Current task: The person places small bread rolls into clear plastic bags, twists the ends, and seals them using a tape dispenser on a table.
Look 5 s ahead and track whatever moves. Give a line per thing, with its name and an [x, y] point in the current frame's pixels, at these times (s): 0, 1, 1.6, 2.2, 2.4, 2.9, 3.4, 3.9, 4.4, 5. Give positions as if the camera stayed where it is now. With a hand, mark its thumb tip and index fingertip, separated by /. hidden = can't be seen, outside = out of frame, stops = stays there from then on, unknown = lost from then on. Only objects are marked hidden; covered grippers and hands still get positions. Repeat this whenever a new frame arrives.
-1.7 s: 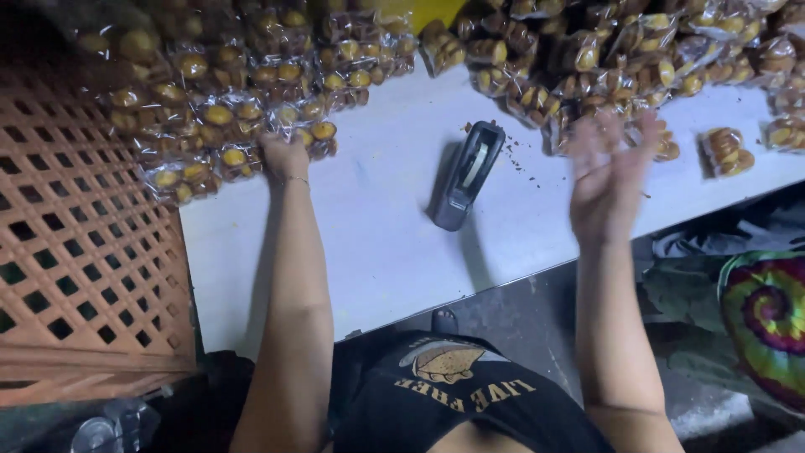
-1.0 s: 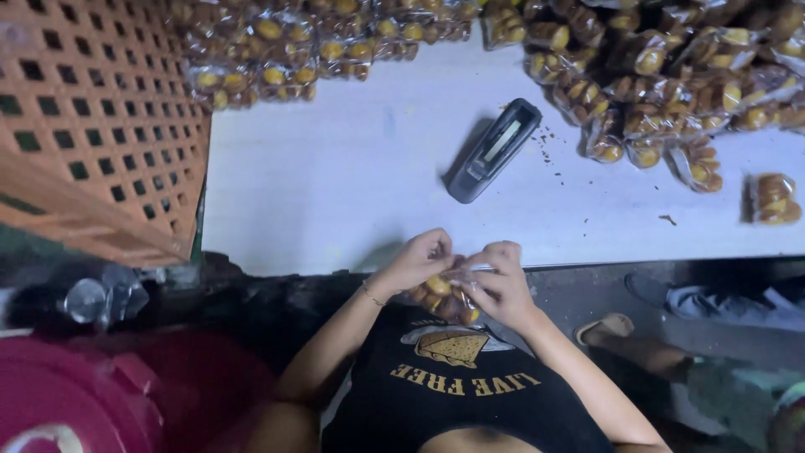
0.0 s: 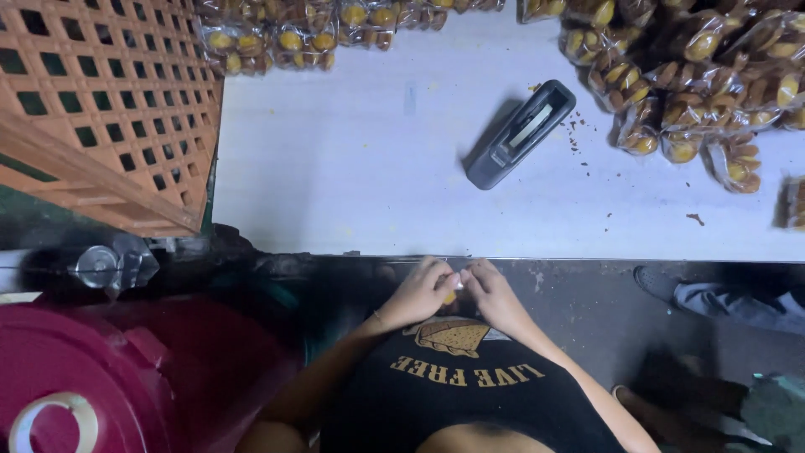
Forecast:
clear bag of bread rolls: [454, 293] [446, 177] [457, 131] [452, 181] [452, 183] [454, 176] [443, 203] [487, 207] hidden hidden
clear bag of bread rolls: hidden hidden hidden hidden hidden hidden hidden outside [449, 204] [469, 277]
left hand: [457, 281]/[450, 277] [450, 182]/[445, 178] [453, 108]/[450, 103] [450, 167]/[447, 164] [446, 158]/[443, 149] [448, 149]/[449, 139] [449, 127]/[454, 128] outside [463, 170]/[458, 164] [473, 267]/[472, 261]
right hand: [459, 273]/[461, 288] [456, 162]/[466, 143] [498, 119]/[476, 125] [432, 194]/[448, 166] [512, 152]/[509, 167] [463, 168]/[465, 169] [453, 201]/[463, 192] [506, 219]/[511, 194] [463, 200]/[460, 190] [477, 251]/[476, 239]

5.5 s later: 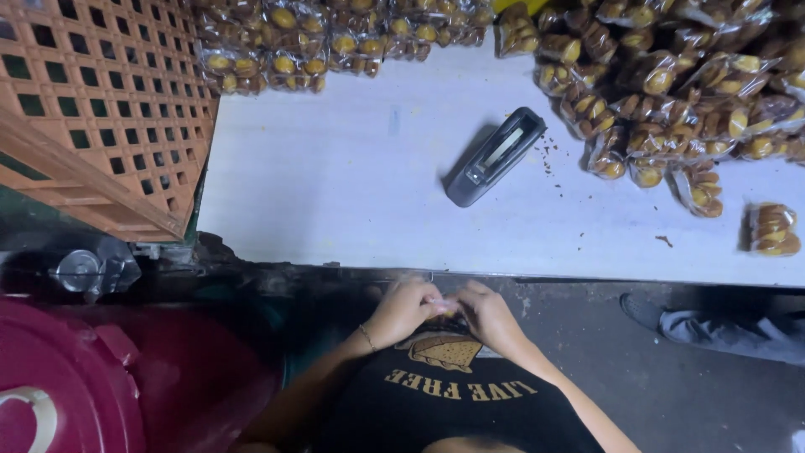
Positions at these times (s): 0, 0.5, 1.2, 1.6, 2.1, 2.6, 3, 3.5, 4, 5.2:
clear bag of bread rolls: [445, 312] [447, 262] [458, 201] [441, 201] hidden hidden hidden hidden hidden hidden
clear bag of bread rolls: hidden hidden hidden hidden outside [442, 245] [446, 295] [446, 313] [446, 304] [440, 194]
left hand: [451, 311]/[444, 305] [438, 244]/[423, 246] [446, 199]/[438, 198] [444, 114]/[447, 103] outside [442, 185]/[441, 190] [457, 287]/[452, 275] [457, 301]/[454, 287] [450, 280]/[434, 279] [452, 173]/[449, 167]
right hand: [449, 307]/[450, 308] [483, 173]/[483, 183] [454, 204]/[461, 190] [451, 196]/[461, 185] [493, 171]/[497, 163] [468, 220]/[463, 220] [456, 266]/[455, 264] [453, 301]/[459, 283] [452, 276]/[459, 285] [427, 190]/[444, 175]

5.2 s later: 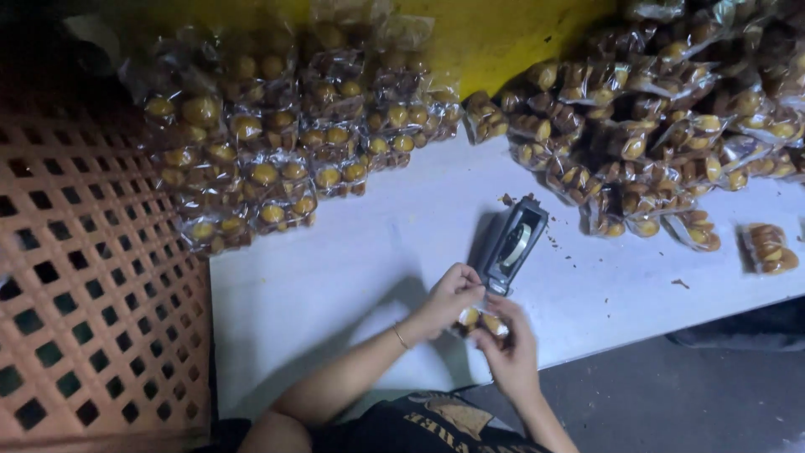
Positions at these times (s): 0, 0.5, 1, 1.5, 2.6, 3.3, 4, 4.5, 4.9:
clear bag of bread rolls: [482, 323] [518, 306] hidden hidden hidden hidden hidden hidden hidden
clear bag of bread rolls: hidden [374, 22] [484, 372] [528, 424] [499, 410] [464, 333] [635, 199] hidden hidden
clear bag of bread rolls: hidden hidden hidden hidden hidden hidden [375, 69] [478, 221] [488, 379]
left hand: [482, 290]/[476, 284] [365, 18]/[361, 9] [461, 318]/[461, 321] [519, 376]/[514, 371] [490, 378]/[479, 383] [460, 304]/[450, 302] [386, 52]/[377, 47] [465, 193]/[465, 194] [492, 337]/[489, 338]
right hand: [473, 330]/[484, 309] [538, 299]/[521, 297] [501, 357]/[505, 350] [544, 426]/[542, 424] [499, 380]/[512, 384] [486, 330]/[486, 325] [665, 273]/[681, 246] [510, 318]/[540, 281] [503, 375]/[511, 373]

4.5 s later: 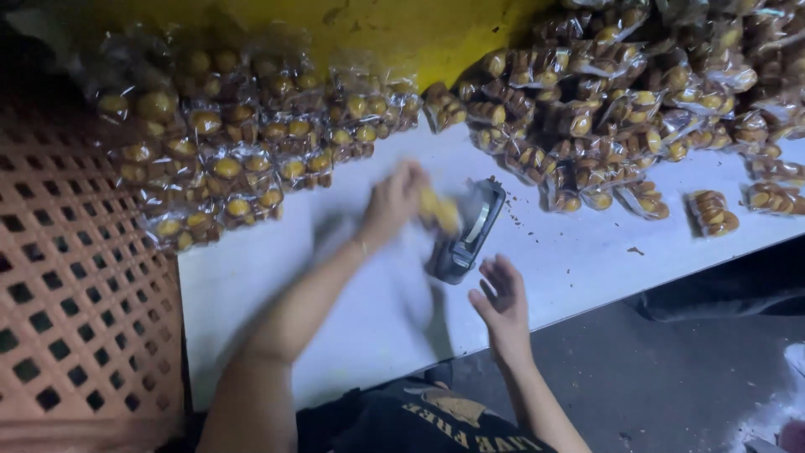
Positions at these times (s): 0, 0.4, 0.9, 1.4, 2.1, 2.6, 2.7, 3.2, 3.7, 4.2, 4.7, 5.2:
clear bag of bread rolls: [434, 205] [455, 357] [485, 393] [483, 402] [441, 327] [436, 296] [440, 304] hidden hidden hidden hidden hidden
clear bag of bread rolls: hidden hidden hidden hidden hidden hidden hidden [407, 143] [442, 337] [460, 374] [472, 396] [460, 350]
left hand: [419, 179]/[420, 180] [457, 318]/[454, 319] [487, 370]/[480, 356] [485, 381]/[473, 371] [429, 310]/[424, 312] [424, 256]/[432, 271] [390, 179]/[394, 189] [393, 139]/[394, 140] [453, 307]/[443, 302] [463, 362]/[465, 358] [465, 384]/[458, 379] [449, 329]/[436, 332]
right hand: [468, 295]/[496, 258] [466, 350]/[475, 349] [484, 369]/[486, 353] [484, 372]/[490, 388] [463, 286]/[471, 288] [417, 311]/[436, 280] [442, 298]/[445, 281] [469, 250]/[483, 227] [455, 336]/[450, 333] [453, 338]/[459, 328] [476, 376]/[479, 383] [455, 244]/[458, 246]

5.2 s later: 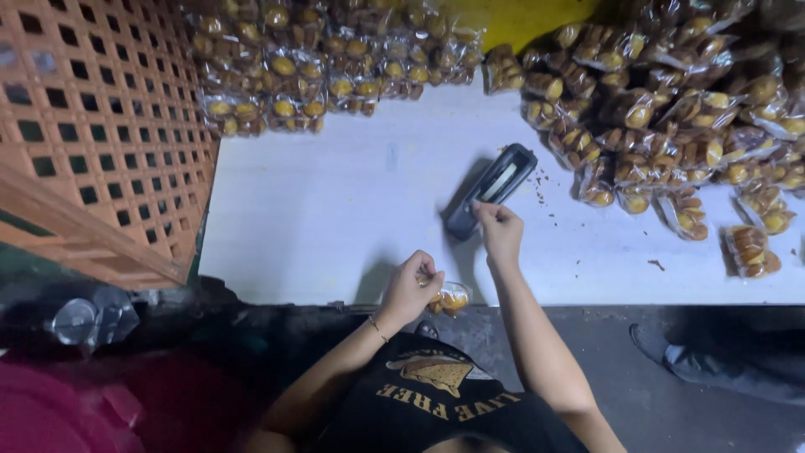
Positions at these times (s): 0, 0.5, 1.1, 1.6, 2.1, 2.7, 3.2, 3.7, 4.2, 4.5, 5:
clear bag of bread rolls: [448, 297] [446, 245] hidden hidden hidden hidden hidden hidden hidden hidden hidden
clear bag of bread rolls: hidden hidden [433, 69] [454, 238] [449, 265] [447, 337] [453, 297] [440, 261] [512, 186] [509, 172] [502, 149]
clear bag of bread rolls: hidden hidden hidden hidden hidden hidden hidden [421, 19] [421, 19] [419, 25] [433, 208]
left hand: [444, 276]/[431, 274] [440, 230]/[434, 228] [450, 65]/[442, 63] [454, 170]/[446, 176] [452, 244]/[450, 239] [447, 339]/[443, 334] [450, 279]/[437, 282] [426, 227]/[419, 220] [445, 66]/[437, 57] [431, 19]/[426, 21] [445, 148]/[446, 156]
right hand: [475, 203]/[477, 208] [449, 236]/[458, 232] [502, 190]/[532, 176] [463, 215]/[468, 214] [474, 234]/[468, 217] [452, 333]/[451, 331] [479, 205]/[480, 214] [440, 248]/[442, 249] [514, 178]/[530, 173] [495, 195]/[505, 180] [442, 203]/[448, 205]

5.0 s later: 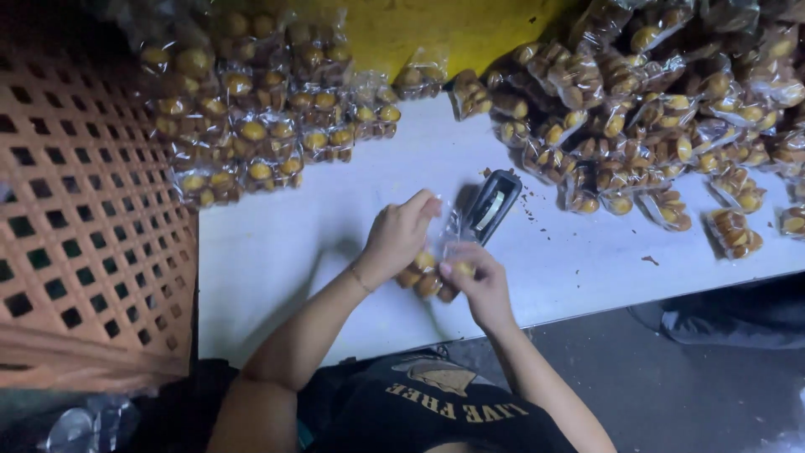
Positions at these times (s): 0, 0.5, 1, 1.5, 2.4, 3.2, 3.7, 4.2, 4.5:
clear bag of bread rolls: [484, 178] [474, 157] stops
clear bag of bread rolls: [434, 267] [451, 354] [467, 383] [463, 346] [443, 274] hidden hidden hidden hidden
clear bag of bread rolls: [421, 76] [421, 76] [421, 76] [421, 76] [421, 76] [445, 174] [440, 321] [455, 353] [463, 389]
left hand: [435, 206]/[437, 212] [455, 344]/[450, 335] [471, 379]/[460, 348] [451, 330]/[444, 328] [438, 255]/[430, 251] [436, 150]/[438, 147] [447, 307]/[438, 297] [459, 336]/[453, 321] [455, 381]/[453, 371]
right hand: [443, 263]/[449, 263] [470, 318]/[458, 312] [474, 377]/[474, 374] [469, 297]/[486, 272] [439, 269]/[447, 263] [474, 237]/[493, 219] [446, 291]/[443, 285] [461, 342]/[463, 316] [461, 382]/[460, 381]

